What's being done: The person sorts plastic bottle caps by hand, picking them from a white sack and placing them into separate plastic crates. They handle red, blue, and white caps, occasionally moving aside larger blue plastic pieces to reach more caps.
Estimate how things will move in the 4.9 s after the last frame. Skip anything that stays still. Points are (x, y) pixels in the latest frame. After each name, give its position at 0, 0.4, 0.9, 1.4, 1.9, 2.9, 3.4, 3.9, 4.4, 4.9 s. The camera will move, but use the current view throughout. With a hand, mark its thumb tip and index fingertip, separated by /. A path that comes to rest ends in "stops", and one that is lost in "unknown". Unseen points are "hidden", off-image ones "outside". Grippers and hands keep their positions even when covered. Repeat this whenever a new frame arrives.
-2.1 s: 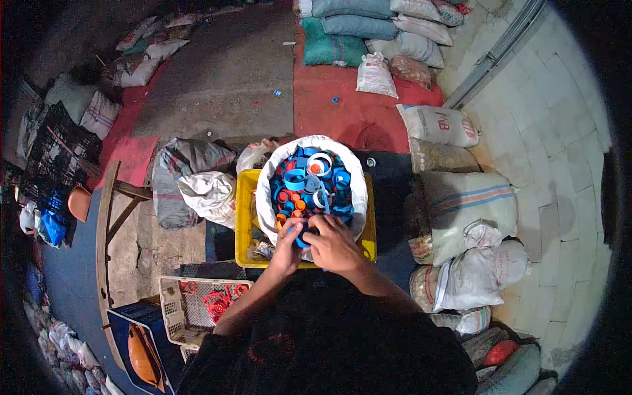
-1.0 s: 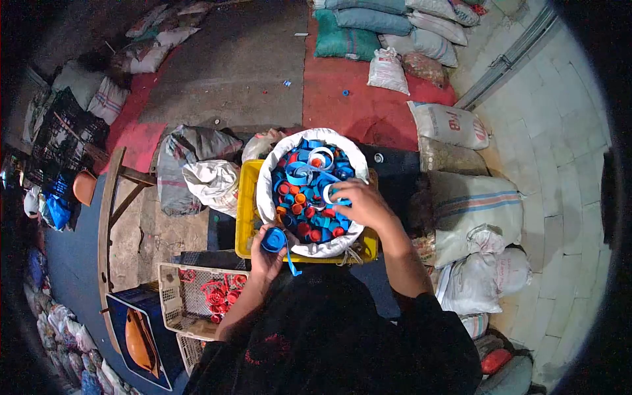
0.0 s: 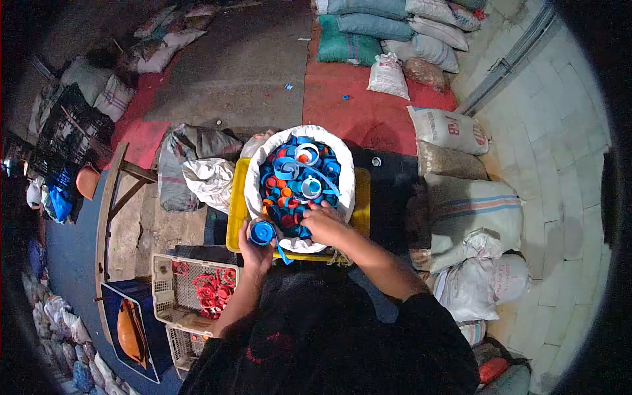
stack of blue caps with tear strip: (261, 233) (262, 234) (287, 232) (291, 231) (274, 227) (257, 219) (260, 218) (275, 216) stops
large blue cap: hidden (309, 221) (331, 202) (293, 227) (274, 223) (257, 216) (261, 215) (276, 213) hidden hidden
large blue cap with tear strip: hidden hidden hidden hidden hidden hidden (309, 158) (301, 188) (274, 209) (275, 216)
white ring cap: (306, 154) (306, 154) (306, 154) (306, 154) (306, 154) (286, 184) stops
left hand: (242, 222)/(259, 219) (241, 224)/(258, 221) (265, 223)/(283, 220) (280, 214)/(292, 215) (263, 208)/(273, 210) (248, 202)/(256, 206) (250, 201)/(261, 205) (261, 193)/(276, 200) (265, 197)/(279, 195) (266, 202)/(277, 203)
right hand: (313, 236)/(305, 225) (313, 228)/(315, 215) (344, 205)/(333, 190) (298, 242)/(300, 227) (314, 165)/(320, 146) (297, 170)/(292, 157) (305, 170)/(309, 167) (304, 195)/(301, 182) (272, 226)/(276, 212) (288, 196)/(296, 168)

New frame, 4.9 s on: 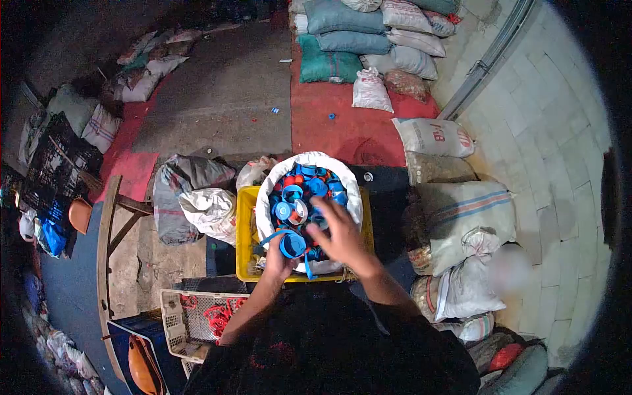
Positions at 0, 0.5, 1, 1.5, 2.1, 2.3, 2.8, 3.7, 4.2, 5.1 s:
stack of blue caps with tear strip: (292, 247) (285, 248) (284, 247) (289, 242) (288, 244) (288, 246) (283, 245) (283, 245) (292, 238) (298, 283)
large blue cap: (316, 187) (317, 186) (320, 200) (324, 210) (289, 240) (289, 243) (283, 242) (283, 242) (292, 235) hidden
large blue cap: hidden hidden hidden hidden hidden hidden hidden (328, 195) (316, 215) (307, 272)
left hand: (283, 232)/(293, 232) (273, 233)/(283, 231) (271, 233)/(283, 232) (275, 229)/(286, 227) (277, 230)/(286, 224) (277, 233)/(285, 227) (268, 232)/(282, 231) (268, 233)/(281, 232) (278, 227)/(289, 225) (308, 289)/(292, 272)
right hand: (312, 226)/(316, 199) (322, 195)/(322, 175) (315, 211)/(313, 192) (334, 210)/(330, 209) (296, 252)/(297, 242) (290, 258)/(291, 247) (323, 217)/(329, 206) (326, 206)/(321, 186) (319, 227)/(318, 205) (305, 277)/(313, 267)

